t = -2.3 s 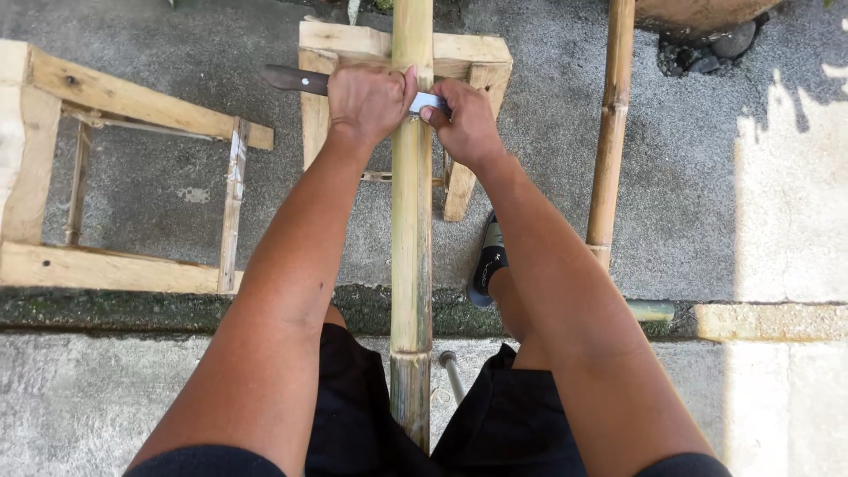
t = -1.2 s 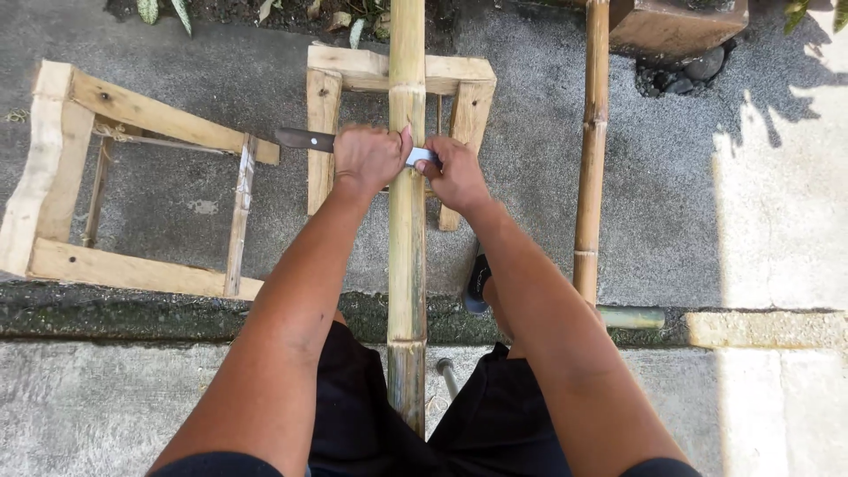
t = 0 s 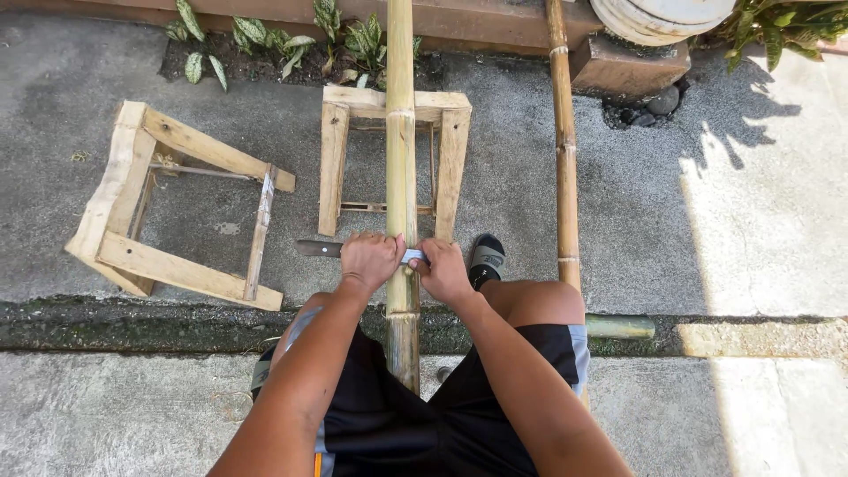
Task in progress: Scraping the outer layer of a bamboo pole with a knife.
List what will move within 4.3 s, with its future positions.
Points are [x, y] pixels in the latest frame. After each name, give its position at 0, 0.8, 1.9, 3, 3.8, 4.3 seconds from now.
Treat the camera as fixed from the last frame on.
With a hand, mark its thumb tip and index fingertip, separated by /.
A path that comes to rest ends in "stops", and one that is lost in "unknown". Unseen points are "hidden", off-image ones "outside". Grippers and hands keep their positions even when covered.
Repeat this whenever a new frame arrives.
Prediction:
knife with dark wooden handle: [380, 253] [380, 303] [375, 92] [374, 97] [374, 112] [373, 115]
left hand: [401, 237]/[385, 257] [400, 287]/[386, 307] [400, 80]/[377, 108] [397, 79]/[381, 105] [396, 93]/[382, 119] [394, 96]/[380, 124]
right hand: [411, 261]/[419, 253] [413, 311]/[418, 303] [406, 106]/[412, 100] [408, 107]/[415, 107] [408, 122]/[412, 118] [408, 123]/[412, 121]

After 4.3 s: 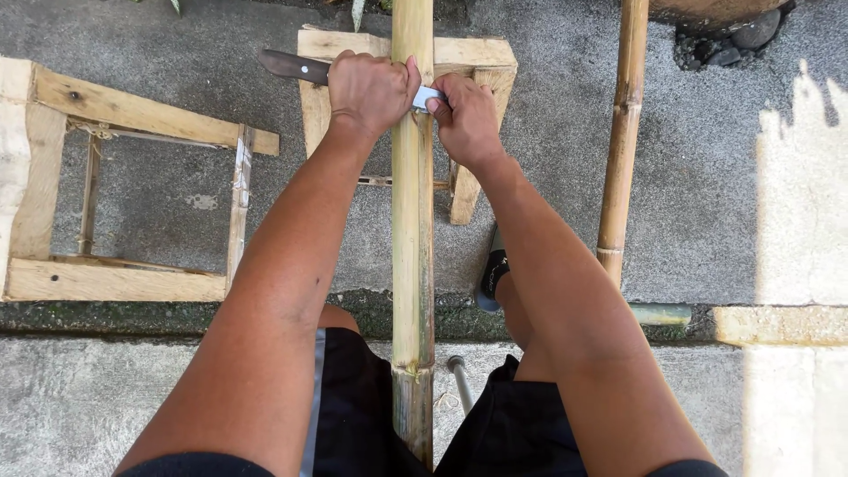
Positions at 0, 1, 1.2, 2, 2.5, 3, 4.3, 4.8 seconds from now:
knife with dark wooden handle: [379, 87] [380, 128] [378, 143] [377, 245] [383, 309] [375, 259] [381, 10] [385, 9]
left hand: [411, 60]/[389, 99] [413, 103]/[392, 134] [411, 118]/[388, 154] [406, 223]/[387, 247] [411, 289]/[393, 309] [412, 232]/[380, 256] outside/[398, 11] outside/[399, 15]
right hand: [430, 102]/[437, 98] [430, 141]/[437, 136] [429, 157]/[436, 150] [424, 252]/[428, 246] [429, 313]/[433, 306] [417, 281]/[428, 265] [428, 34]/[444, 29] [427, 35]/[441, 33]

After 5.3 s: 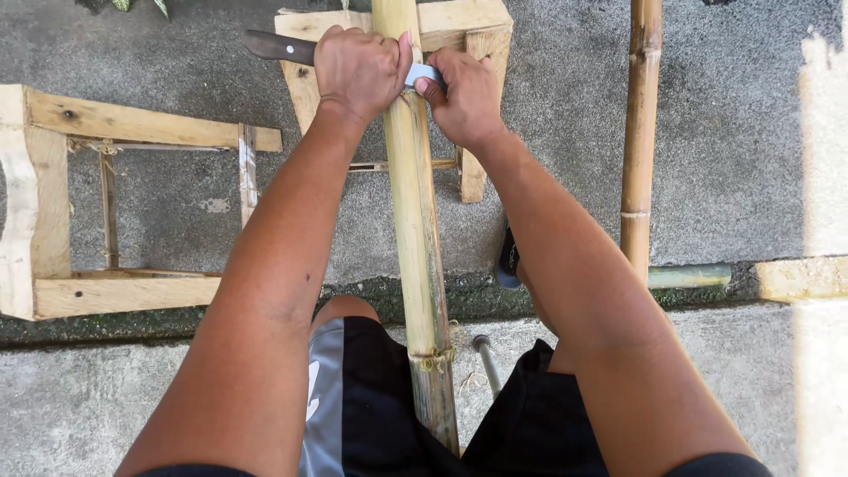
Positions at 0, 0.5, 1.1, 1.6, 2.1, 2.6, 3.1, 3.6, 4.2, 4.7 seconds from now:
knife with dark wooden handle: [371, 65] [372, 121] [379, 164] [377, 167] [382, 208] [391, 268] [394, 315] [401, 312] [518, 162] [548, 185]
left hand: [407, 36]/[386, 68] [406, 95]/[382, 126] [414, 139]/[392, 168] [412, 138]/[389, 168] [416, 181]/[394, 207] [421, 243]/[401, 264] [423, 286]/[405, 304] [433, 283]/[403, 305] [523, 177]/[517, 179] [451, 365]/[456, 336]
right hand: [417, 82]/[431, 74] [417, 133]/[431, 125] [424, 173]/[435, 164] [425, 176]/[436, 167] [428, 216]/[441, 210] [434, 270]/[443, 261] [438, 311]/[449, 305] [446, 306]/[454, 274] [482, 248]/[495, 225] [521, 198]/[525, 198]

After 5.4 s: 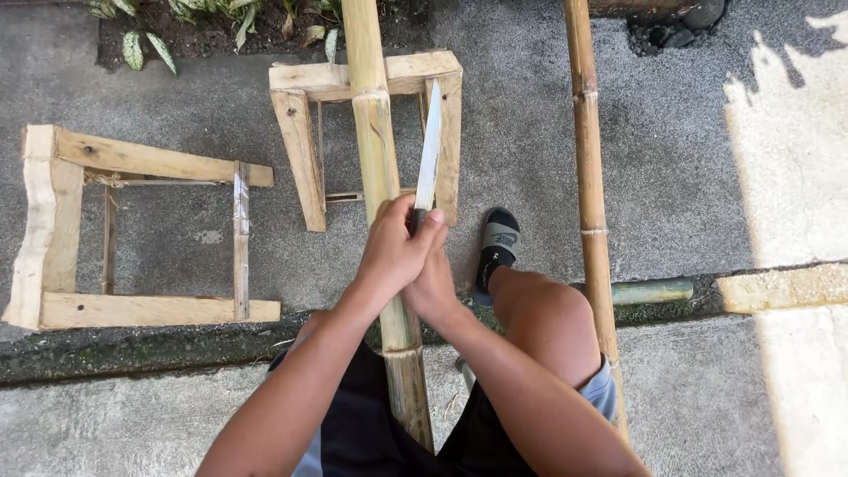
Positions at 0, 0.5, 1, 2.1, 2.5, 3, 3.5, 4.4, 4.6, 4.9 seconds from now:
knife with dark wooden handle: [423, 199] [351, 136] [341, 82] [345, 82] [346, 86] [345, 85] [346, 90] [350, 102] [348, 105] [350, 113]
left hand: [435, 215]/[417, 203] [375, 128]/[355, 151] [378, 58]/[345, 84] [371, 53]/[351, 89] [369, 54]/[351, 90] [366, 53]/[350, 87] [367, 60]/[350, 92] [373, 72]/[356, 111] [372, 78]/[355, 116] [375, 88]/[356, 128]
right hand: [392, 244]/[416, 217] [419, 132]/[426, 112] [387, 88]/[398, 85] [389, 81]/[394, 80] [390, 83]/[395, 81] [388, 78]/[395, 81] [389, 86]/[394, 86] [394, 101]/[400, 103] [393, 103]/[397, 100] [398, 110]/[405, 115]

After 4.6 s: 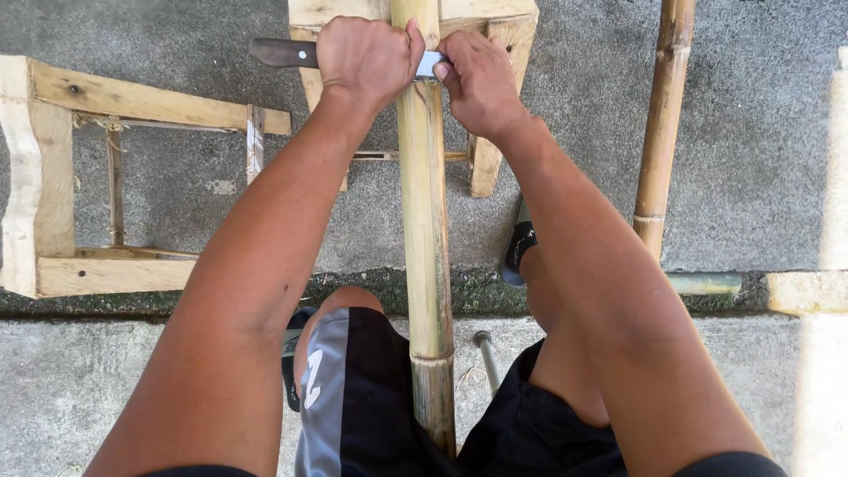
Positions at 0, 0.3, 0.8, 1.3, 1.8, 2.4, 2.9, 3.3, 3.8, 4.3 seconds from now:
knife with dark wooden handle: [379, 61] [380, 73] [381, 117] [382, 128] [383, 138] [385, 178] [388, 238] [389, 279] [393, 324] [398, 309]
left hand: [414, 26]/[387, 76] [417, 42]/[387, 91] [416, 82]/[388, 132] [417, 93]/[386, 143] [417, 100]/[385, 152] [416, 148]/[389, 187] [417, 207]/[394, 233] [417, 248]/[397, 270] [421, 296]/[401, 313] [439, 283]/[403, 297]
right hand: [439, 64]/[444, 61] [443, 74]/[451, 81] [437, 118]/[444, 117] [439, 131]/[442, 131] [437, 138]/[442, 135] [442, 181]/[444, 176] [442, 237]/[444, 232] [442, 280]/[446, 273] [448, 322]/[452, 317] [445, 326]/[457, 311]

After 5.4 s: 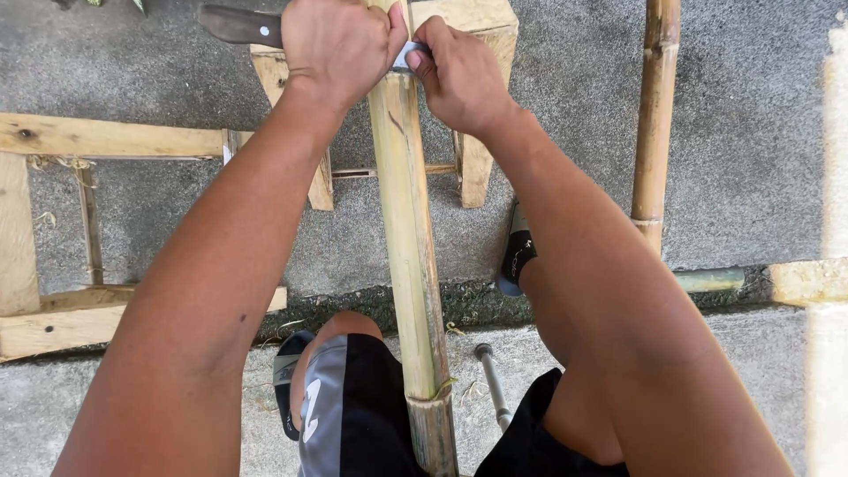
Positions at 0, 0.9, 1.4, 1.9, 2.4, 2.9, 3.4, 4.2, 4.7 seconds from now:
knife with dark wooden handle: [355, 44] [349, 56] [347, 64] [351, 87] [349, 103] [355, 135] [358, 157] [360, 215] [364, 270]
left hand: [397, 4]/[364, 43] [397, 16]/[371, 51] [392, 24]/[368, 56] [389, 45]/[363, 89] [386, 61]/[362, 107] [390, 96]/[366, 143] [390, 120]/[367, 162] [391, 183]/[369, 216] [392, 240]/[372, 266]
right hand: [411, 48]/[424, 44] [411, 7]/[427, 36] [402, 18]/[414, 31] [404, 34]/[422, 69] [399, 49]/[416, 87] [404, 84]/[421, 122] [409, 111]/[424, 147] [412, 172]/[421, 200] [412, 226]/[422, 250]

